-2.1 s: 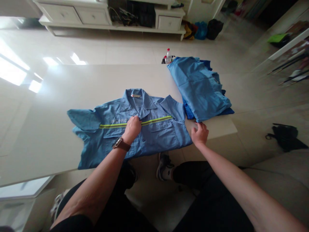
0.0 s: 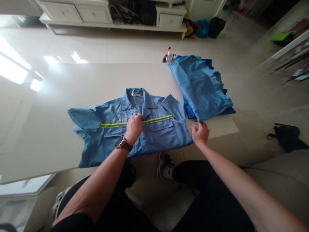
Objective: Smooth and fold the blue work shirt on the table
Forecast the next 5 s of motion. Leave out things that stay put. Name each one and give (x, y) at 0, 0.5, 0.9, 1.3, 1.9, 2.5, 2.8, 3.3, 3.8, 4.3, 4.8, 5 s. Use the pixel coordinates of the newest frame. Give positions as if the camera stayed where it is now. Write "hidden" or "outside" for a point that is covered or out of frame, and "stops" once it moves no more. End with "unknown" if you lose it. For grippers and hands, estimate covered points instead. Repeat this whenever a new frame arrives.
blue work shirt with yellow stripe: (142, 135) (142, 135) (142, 136) (142, 136) (142, 136) (142, 137) (142, 137) (142, 137) (141, 138) (139, 139) (134, 132) (131, 125)

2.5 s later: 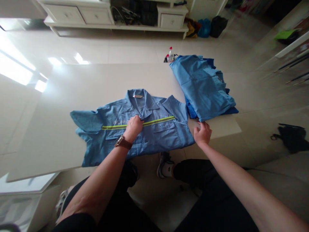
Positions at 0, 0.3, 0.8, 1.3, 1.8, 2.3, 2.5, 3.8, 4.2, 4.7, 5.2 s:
blue work shirt with yellow stripe: (143, 137) (144, 137) (144, 137) (142, 138) (140, 139) (136, 132) (133, 125) (127, 105) (132, 110) stops

